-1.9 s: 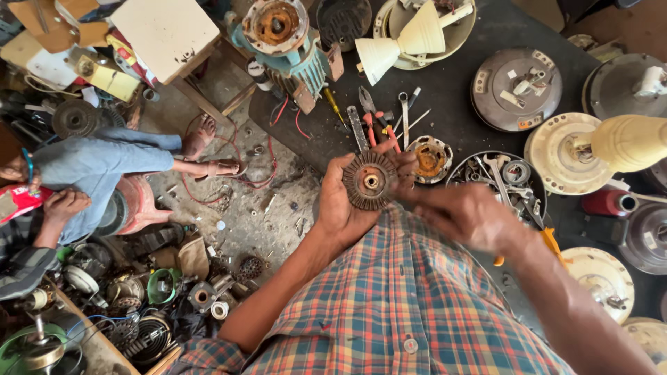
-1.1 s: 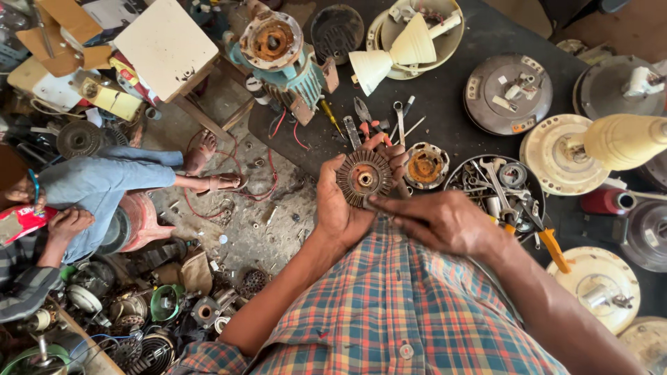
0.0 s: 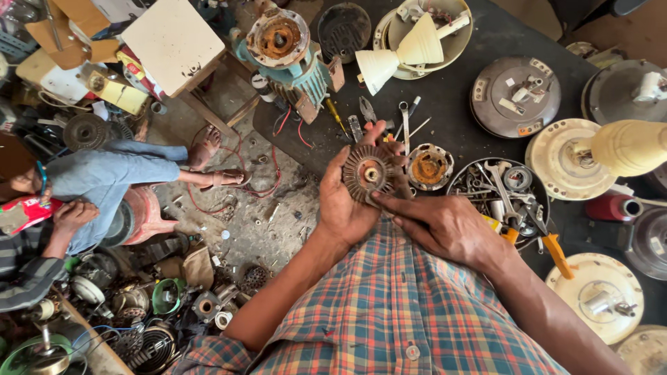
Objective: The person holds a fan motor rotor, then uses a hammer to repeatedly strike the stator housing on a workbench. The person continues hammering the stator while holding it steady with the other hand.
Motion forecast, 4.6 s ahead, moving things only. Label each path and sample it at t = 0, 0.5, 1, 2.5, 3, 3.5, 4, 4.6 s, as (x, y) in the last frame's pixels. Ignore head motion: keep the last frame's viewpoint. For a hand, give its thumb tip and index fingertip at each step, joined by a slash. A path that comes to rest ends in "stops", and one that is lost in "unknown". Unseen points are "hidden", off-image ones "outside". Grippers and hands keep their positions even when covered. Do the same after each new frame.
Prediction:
round finned metal impeller: (370, 174) (354, 170) (322, 167) (293, 151) (301, 154) (299, 157) (305, 160) (305, 164)
left hand: (344, 145)/(384, 122) (327, 148)/(358, 114) (288, 147)/(313, 107) (260, 133)/(281, 92) (268, 134)/(302, 96) (262, 131)/(306, 97) (270, 138)/(304, 102) (270, 144)/(305, 107)
right hand: (399, 223)/(378, 194) (376, 214)/(356, 184) (344, 215)/(323, 186) (322, 198)/(301, 165) (332, 189)/(310, 157) (344, 197)/(325, 162) (339, 189)/(324, 156) (339, 188)/(323, 157)

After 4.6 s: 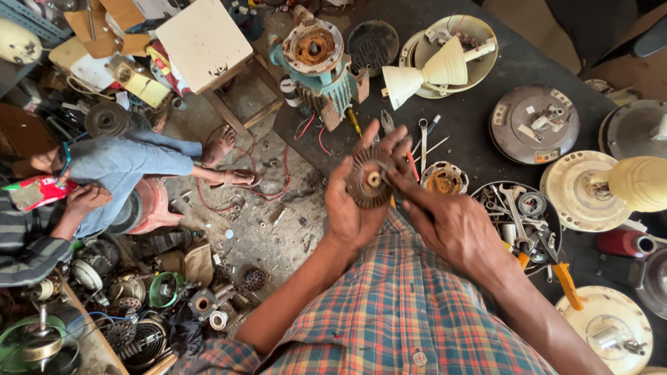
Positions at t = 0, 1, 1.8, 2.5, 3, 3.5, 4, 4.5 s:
round finned metal impeller: (372, 179) (377, 194) (384, 201) (389, 209) (392, 211) (396, 212) (393, 211) (386, 197)
long flat metal file: hidden hidden (493, 240) (521, 234) (511, 216) (498, 205) (501, 205) (511, 215)
left hand: (344, 157)/(376, 124) (354, 166)/(390, 139) (363, 170)/(399, 147) (371, 172)/(414, 159) (380, 176)/(424, 169) (384, 175)/(429, 174) (385, 175)/(430, 173) (384, 185)/(402, 152)
right hand: (407, 207)/(393, 175) (413, 218)/(396, 186) (420, 217)/(402, 187) (420, 223)/(402, 189) (428, 217)/(397, 191) (424, 225)/(387, 201) (411, 224)/(381, 201) (493, 213)/(507, 178)

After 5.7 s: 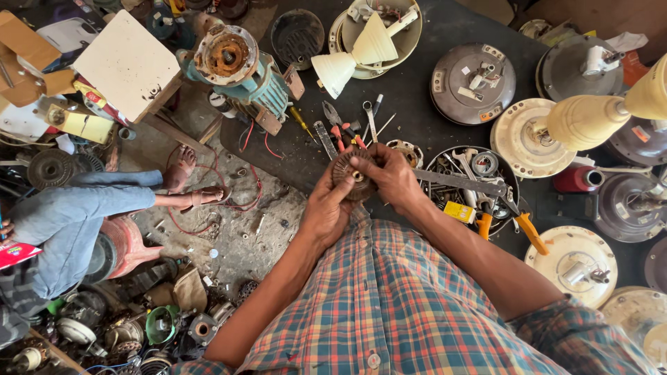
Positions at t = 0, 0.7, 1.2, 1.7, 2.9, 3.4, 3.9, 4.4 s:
left hand: (350, 174)/(353, 149) (340, 166)/(351, 147) (333, 165)/(356, 148) (333, 166)/(359, 149) (334, 162)/(357, 146) (333, 162)/(356, 146) (323, 163)/(354, 147) (332, 161)/(357, 145)
right hand: (356, 162)/(360, 166) (359, 191)/(367, 160) (349, 173)/(369, 161) (368, 174)/(362, 162) (356, 163)/(367, 163) (365, 164)/(363, 161) (368, 188)/(365, 162) (349, 172)/(366, 154)

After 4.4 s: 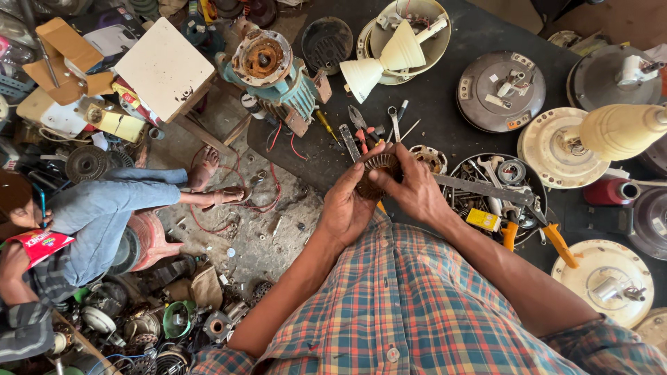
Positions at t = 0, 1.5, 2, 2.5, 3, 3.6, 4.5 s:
round finned metal impeller: (378, 175) (394, 174) (392, 173) (388, 173) (390, 174) (392, 173) (396, 172)
left hand: (356, 162)/(381, 148) (404, 211)/(355, 120) (403, 209)/(349, 121) (401, 206)/(341, 124) (404, 208)/(345, 123) (406, 209)/(350, 123) (406, 209)/(351, 122)
right hand: (371, 174)/(387, 157) (423, 182)/(434, 165) (406, 198)/(397, 192) (395, 206)/(377, 163) (394, 198)/(382, 169) (399, 202)/(391, 183) (414, 195)/(423, 168)

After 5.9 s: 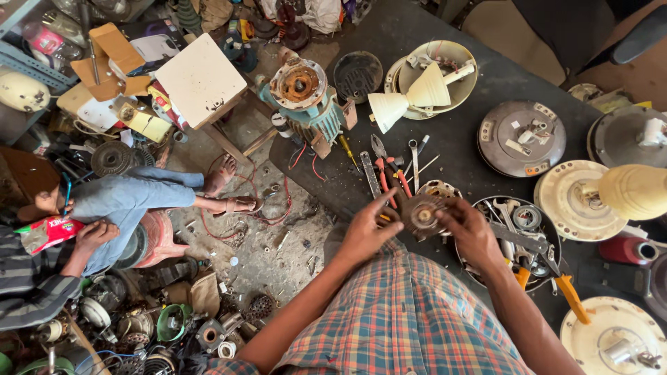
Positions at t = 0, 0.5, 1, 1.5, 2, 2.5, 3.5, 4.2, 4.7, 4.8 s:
round finned metal impeller: (424, 216) (462, 207) (445, 186) stops
long flat metal file: (500, 232) (513, 237) (487, 221) (476, 235) (463, 209) (442, 35) outside outside outside outside
left hand: (401, 227)/(396, 188) (338, 166)/(328, 136) (325, 95)/(330, 55) (320, 77)/(330, 50) (307, 74)/(309, 40) (304, 85)/(281, 22) (295, 105)/(268, 30) stops
right hand: (439, 213)/(441, 205) (472, 205)/(483, 201) (484, 220)/(502, 210) (498, 247)/(508, 247) (456, 194)/(462, 193) (420, 75)/(386, 69) outside/(321, 31) (326, 7)/(321, 35) (322, 6)/(315, 33) (318, 7)/(313, 36)

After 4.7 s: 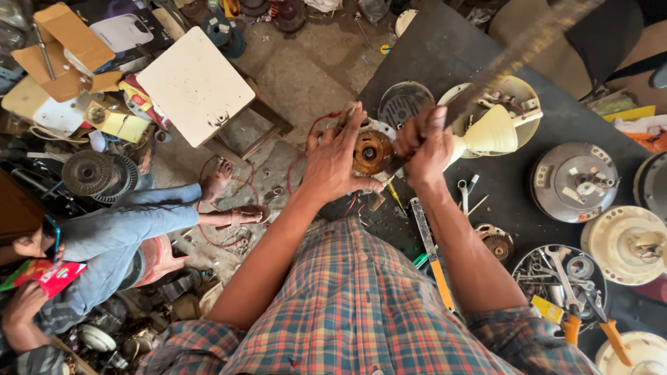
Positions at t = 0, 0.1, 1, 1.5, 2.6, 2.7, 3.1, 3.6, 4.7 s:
long flat metal file: (488, 79) (521, 75) (497, 85) (501, 86) (527, 96) (497, 87) (528, 100) (512, 88) (505, 69)
left hand: (381, 194)/(357, 107) (381, 194)/(356, 107) (383, 193)/(356, 107) (382, 197)/(357, 107) (386, 191)/(350, 102) (386, 191)/(351, 104) (386, 190)/(349, 105) (386, 188)/(346, 105) (371, 181)/(372, 136)
right hand: (456, 105)/(430, 127) (457, 112)/(429, 132) (450, 117)/(426, 137) (446, 124)/(421, 141) (469, 115)/(440, 138) (451, 120)/(425, 138) (475, 119)/(445, 138) (465, 117)/(436, 133) (484, 116)/(447, 85)

